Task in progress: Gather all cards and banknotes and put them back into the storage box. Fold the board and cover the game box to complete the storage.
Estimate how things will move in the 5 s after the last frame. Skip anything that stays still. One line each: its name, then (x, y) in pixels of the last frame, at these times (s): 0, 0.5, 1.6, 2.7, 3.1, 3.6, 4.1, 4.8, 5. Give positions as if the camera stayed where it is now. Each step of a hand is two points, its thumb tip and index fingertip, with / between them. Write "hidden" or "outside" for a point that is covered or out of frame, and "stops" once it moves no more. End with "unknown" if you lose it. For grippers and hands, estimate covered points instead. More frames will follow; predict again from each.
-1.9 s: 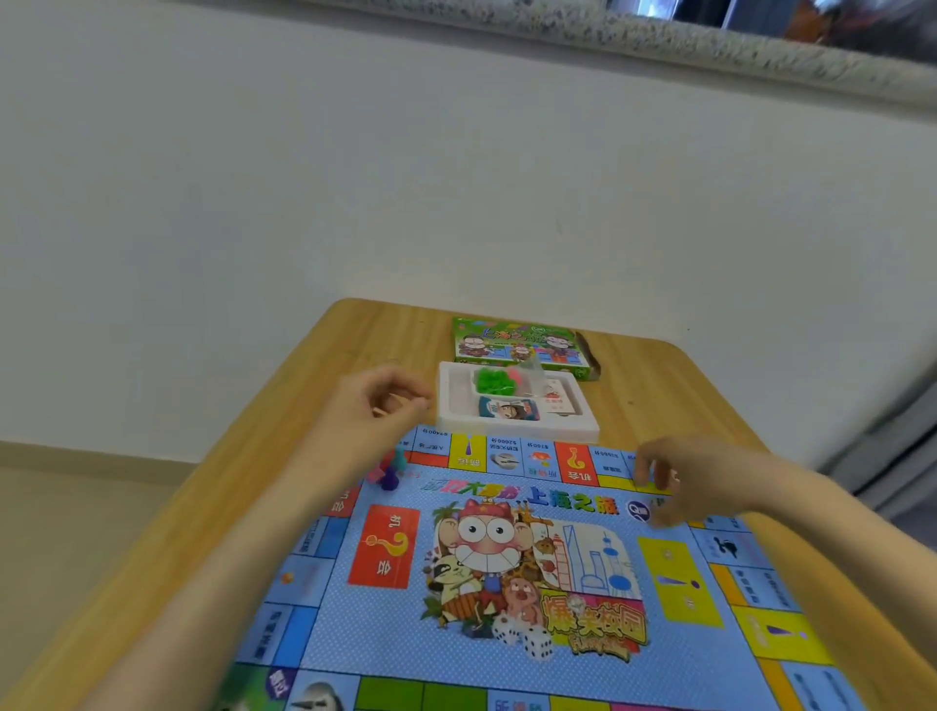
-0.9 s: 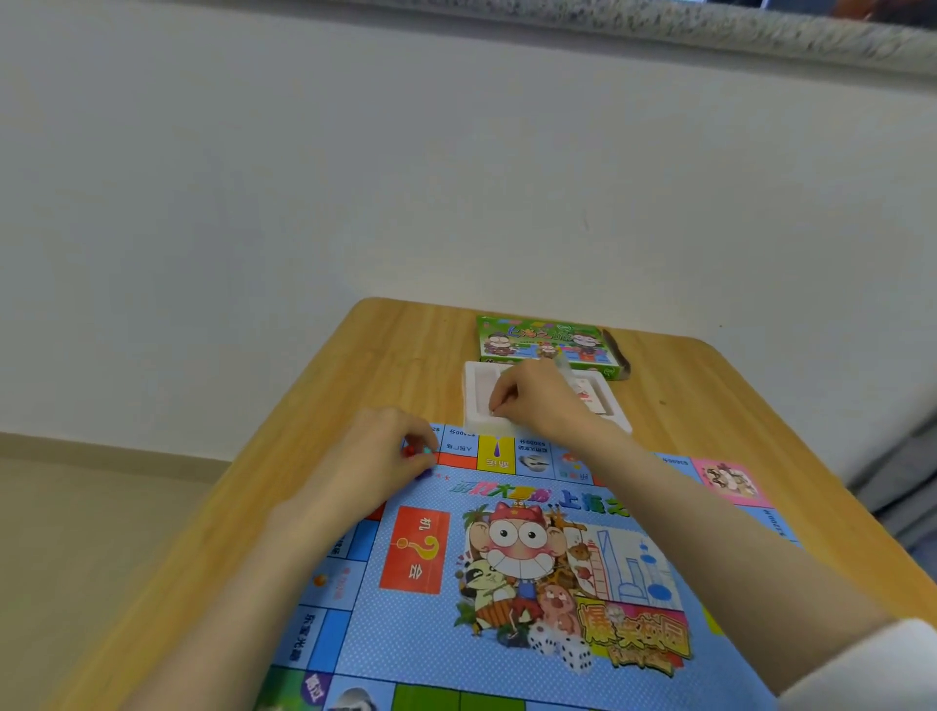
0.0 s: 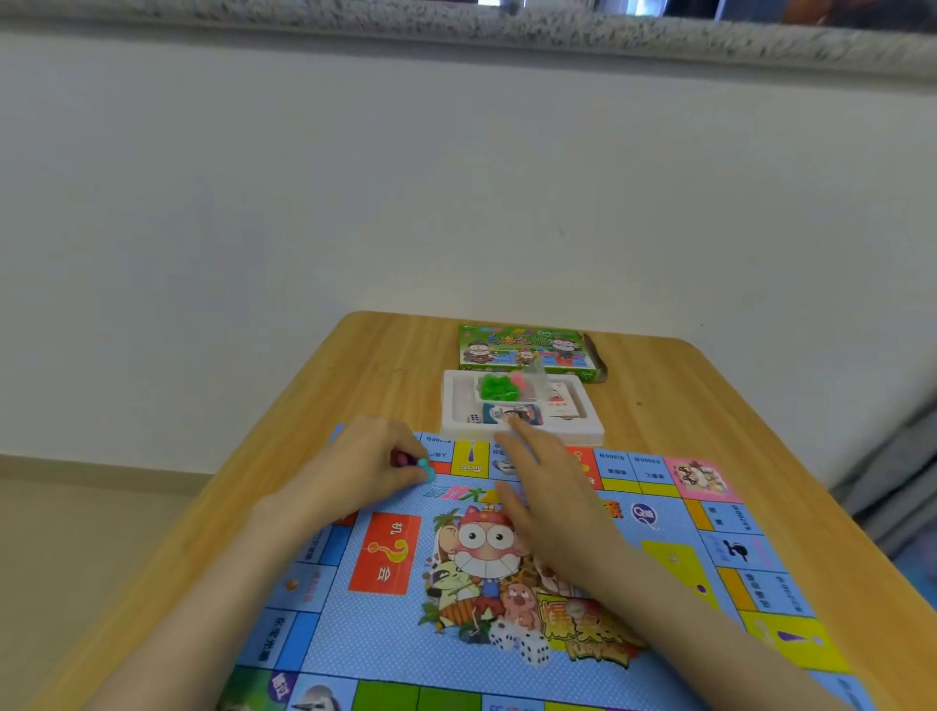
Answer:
colorful folding game board: (512, 575) (512, 575) (512, 575) (512, 575) (527, 586) (516, 592) (535, 537) (550, 567) (549, 559)
bunch of colored game pawns: (413, 463) (470, 387) (474, 405) stops
left hand: (430, 472)/(434, 462) (477, 389)/(479, 392) (445, 384)/(473, 376) (450, 466)/(457, 435) (481, 540)/(471, 453) (532, 460)/(552, 464) (562, 421)/(574, 465) (461, 477)/(470, 432) (459, 445)/(461, 427)
right hand: (494, 472)/(495, 420) (506, 470)/(516, 419) (505, 471)/(517, 415) (621, 500)/(626, 441) (689, 633)/(661, 505) (540, 602)/(525, 497) (600, 524)/(628, 444) (684, 505)/(692, 466) (671, 513)/(682, 490)

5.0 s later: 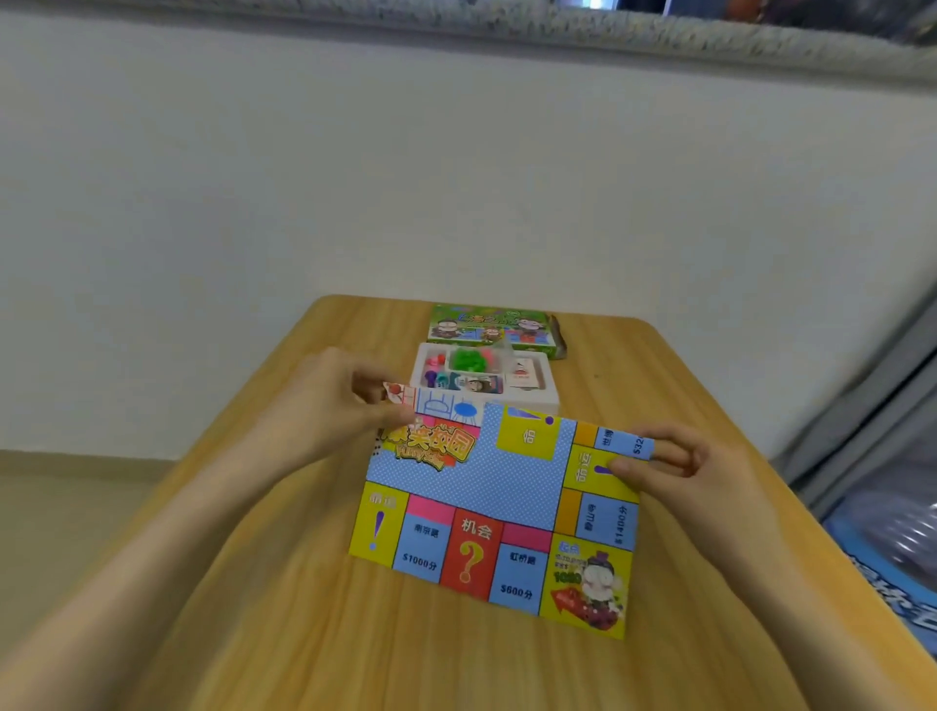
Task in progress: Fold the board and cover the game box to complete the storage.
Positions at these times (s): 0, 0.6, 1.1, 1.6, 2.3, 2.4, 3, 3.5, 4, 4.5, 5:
colorful folding game board: (501, 504) (499, 456) (568, 439) (519, 427) (484, 363) (484, 363) (496, 446) stops
white plastic storage tray: (485, 377) (485, 377) (485, 377) (485, 377) (485, 373) (484, 373) (496, 457) (500, 448) stops
green cardboard game box: (495, 328) (495, 328) (495, 328) (495, 328) (495, 328) (495, 328) (495, 328) (495, 328) (485, 328) (479, 327) (483, 348)
left hand: (420, 407)/(421, 391) (418, 378)/(428, 377) (538, 451)/(528, 403) (472, 450)/(490, 433) (436, 380)/(441, 362) (437, 388)/(443, 365) (460, 437)/(432, 452) (494, 444)/(519, 404) stops
right hand: (607, 461)/(615, 440) (578, 443)/(566, 435) (575, 433)/(553, 416) (575, 441)/(593, 417) (523, 390)/(517, 371) (519, 393)/(515, 371) (553, 454)/(547, 470) (548, 376)/(543, 355) (545, 378)/(529, 360) (541, 378)/(524, 360) (556, 391)/(534, 389)

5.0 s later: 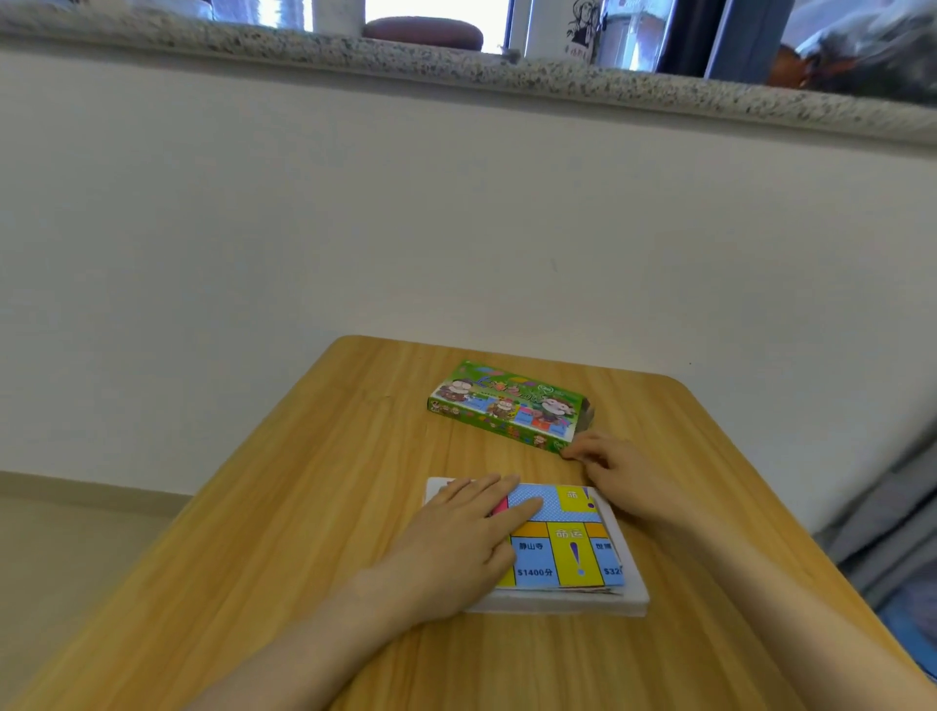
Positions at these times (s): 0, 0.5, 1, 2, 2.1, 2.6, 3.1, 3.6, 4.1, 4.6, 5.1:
colorful folding game board: (533, 535) (533, 535) (533, 535) (616, 477) (605, 447) (616, 482) (684, 508) (689, 545) (658, 512) (650, 501) (631, 511)
white plastic storage tray: (534, 550) (534, 550) (534, 550) (614, 504) (601, 473) (614, 501) (689, 531) (698, 573) (665, 536) (654, 522) (639, 533)
green cardboard game box: (508, 406) (502, 461) (498, 469) (471, 456) (495, 471) (480, 479) (475, 485) (463, 486) (444, 495) (445, 498) (435, 497)
left hand: (517, 525)/(547, 480) (531, 542)/(547, 507) (531, 555)/(561, 513) (486, 492)/(499, 465) (495, 514)/(500, 470) (465, 497)/(482, 488) (462, 496)/(469, 499) (539, 597)/(575, 580) (532, 567)/(545, 499) (526, 574)/(558, 539) (500, 578)/(488, 453)
right hand: (585, 458)/(561, 453) (616, 520)/(591, 532) (664, 601)/(651, 576) (640, 500)/(626, 489) (631, 466)/(623, 457) (641, 503)/(632, 497) (714, 531)/(706, 518) (721, 571)/(701, 552) (686, 528)/(681, 517) (675, 521)/(669, 511) (653, 532)/(649, 521)

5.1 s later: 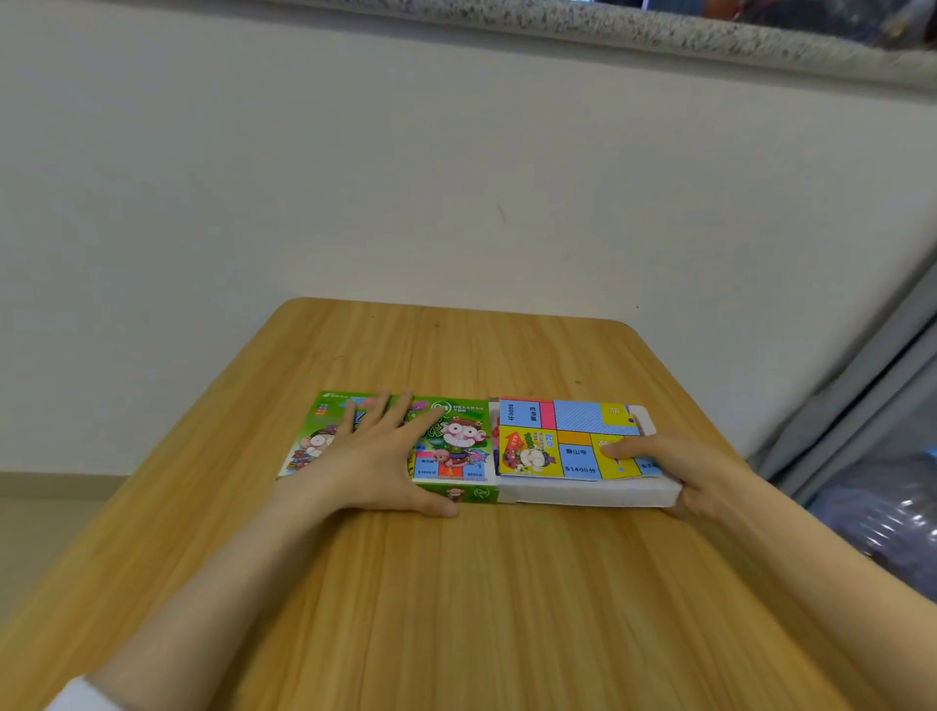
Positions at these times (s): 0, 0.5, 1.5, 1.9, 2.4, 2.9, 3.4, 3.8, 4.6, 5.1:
colorful folding game board: (575, 440) (566, 445) (557, 450) (559, 455) (541, 458) hidden hidden hidden hidden hidden
white plastic storage tray: (580, 456) (572, 461) (575, 466) (570, 472) (549, 508) hidden hidden hidden hidden hidden
green cardboard game box: (391, 446) (391, 444) (394, 446) (398, 452) (425, 464) (423, 461) (457, 360) (502, 413) (501, 420) (502, 424)
left hand: (458, 513)/(443, 400) (449, 516)/(448, 399) (454, 508)/(469, 413) (457, 510)/(469, 416) (484, 525)/(497, 419) (487, 521)/(493, 406) (544, 405)/(449, 280) (493, 333)/(437, 277) (467, 296)/(476, 295) (491, 355)/(480, 289)
right hand: (598, 458)/(594, 450) (589, 460)/(615, 448) (510, 484)/(492, 434) (571, 440)/(581, 417) (514, 445)/(535, 395) (507, 432)/(502, 413) (519, 376)/(544, 334) (571, 349)/(597, 310) (586, 304)/(569, 306) (540, 337)/(576, 325)

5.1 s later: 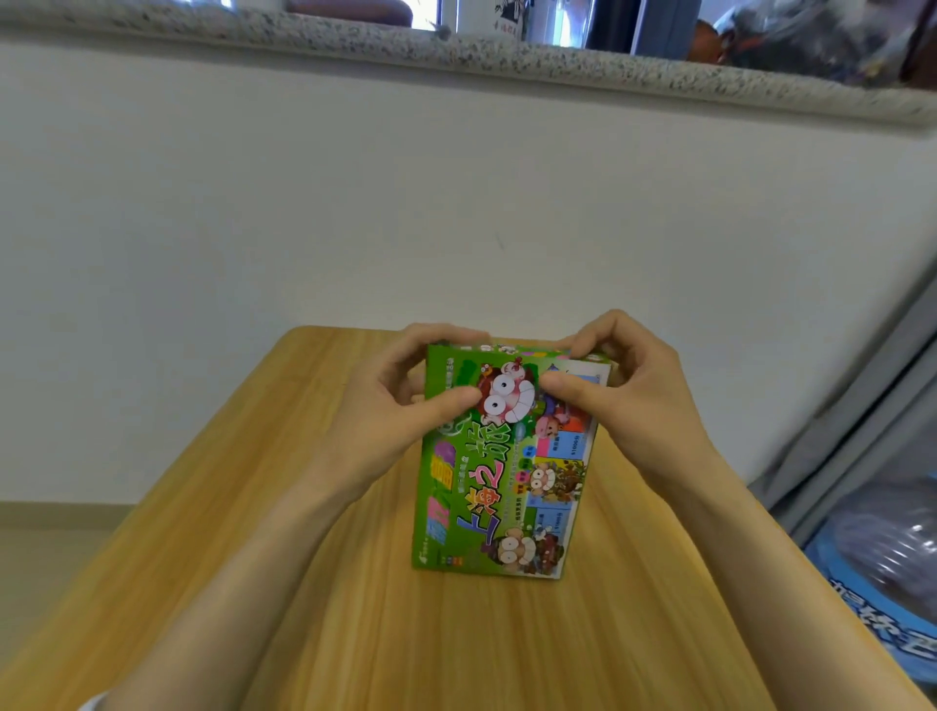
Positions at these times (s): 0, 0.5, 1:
green cardboard game box: (502, 457) (474, 459) (495, 501)
left hand: (491, 390)/(480, 326) (399, 413)/(377, 408) (403, 433)/(411, 422)
right hand: (538, 372)/(573, 359) (560, 454)/(562, 423) (578, 447)/(580, 445)

